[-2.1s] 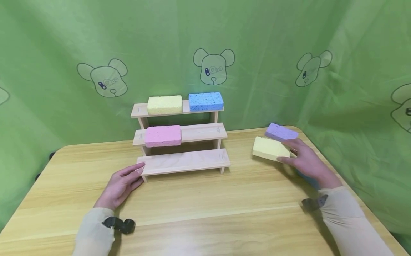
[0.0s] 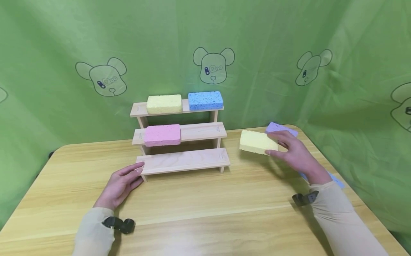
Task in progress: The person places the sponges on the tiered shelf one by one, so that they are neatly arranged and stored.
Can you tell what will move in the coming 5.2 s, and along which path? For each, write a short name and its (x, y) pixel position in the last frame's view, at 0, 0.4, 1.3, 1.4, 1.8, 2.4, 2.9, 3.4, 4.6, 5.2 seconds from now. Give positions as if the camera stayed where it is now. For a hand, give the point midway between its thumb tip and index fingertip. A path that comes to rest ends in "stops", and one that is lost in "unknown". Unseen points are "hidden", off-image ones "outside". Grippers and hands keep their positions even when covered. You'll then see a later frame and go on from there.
yellow sponge: (259, 143) (257, 142) (251, 138) (251, 138) (249, 138) (242, 136) (237, 135) (230, 133) (218, 133) (211, 131)
right hand: (276, 143) (275, 142) (270, 138) (270, 138) (268, 138) (262, 135) (256, 134) (249, 132) (237, 131) (230, 129)

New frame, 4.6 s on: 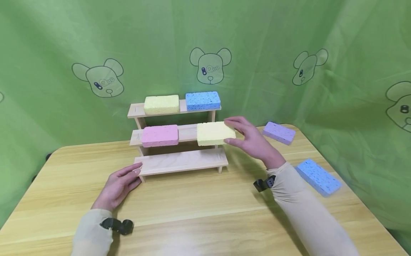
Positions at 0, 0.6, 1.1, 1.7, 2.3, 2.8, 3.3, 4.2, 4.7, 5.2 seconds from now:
yellow sponge: (216, 133) (209, 132) (207, 132) (204, 132) stops
right hand: (234, 131) (228, 129) (225, 128) (222, 129) (221, 128) (222, 128) (233, 129) (263, 137) (279, 143) (302, 150)

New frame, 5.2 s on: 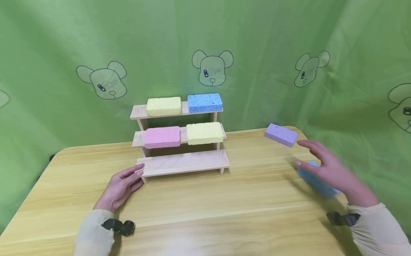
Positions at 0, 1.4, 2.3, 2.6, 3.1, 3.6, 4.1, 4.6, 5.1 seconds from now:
blue sponge: (319, 180) (319, 180) (321, 180) (320, 179) (316, 178) (309, 174) (297, 169) (286, 167) (274, 164)
right hand: (304, 151) (343, 179) (340, 185) (339, 184) (335, 180) (329, 176) (317, 171) (308, 168) (295, 164)

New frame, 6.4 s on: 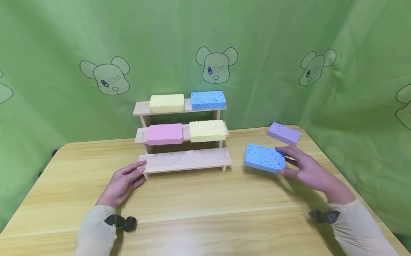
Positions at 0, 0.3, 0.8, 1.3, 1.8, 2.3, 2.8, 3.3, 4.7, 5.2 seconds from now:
blue sponge: (265, 159) (264, 159) (258, 157) (254, 156) (248, 158) (238, 159) (230, 160) (224, 159) (208, 161) (201, 162)
right hand: (285, 160) (284, 159) (280, 158) (274, 157) (269, 157) (260, 158) (252, 158) (246, 157) (229, 158) (223, 158)

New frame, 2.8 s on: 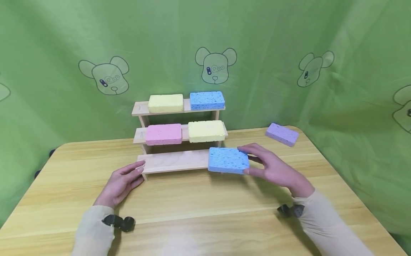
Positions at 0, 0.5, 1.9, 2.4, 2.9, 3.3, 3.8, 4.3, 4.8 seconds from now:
blue sponge: (229, 161) (223, 159) (207, 161) (200, 162) (197, 163) (191, 163) (187, 163) (181, 163) (177, 160)
right hand: (250, 159) (244, 157) (228, 158) (222, 158) (218, 159) (213, 159) (209, 160) (204, 159) (199, 157)

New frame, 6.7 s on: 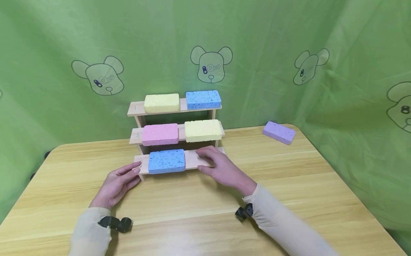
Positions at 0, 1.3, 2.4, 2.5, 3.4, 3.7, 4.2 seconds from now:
right hand: (207, 159) (243, 151) (268, 143) (270, 143) (283, 138) (288, 138) (293, 134)

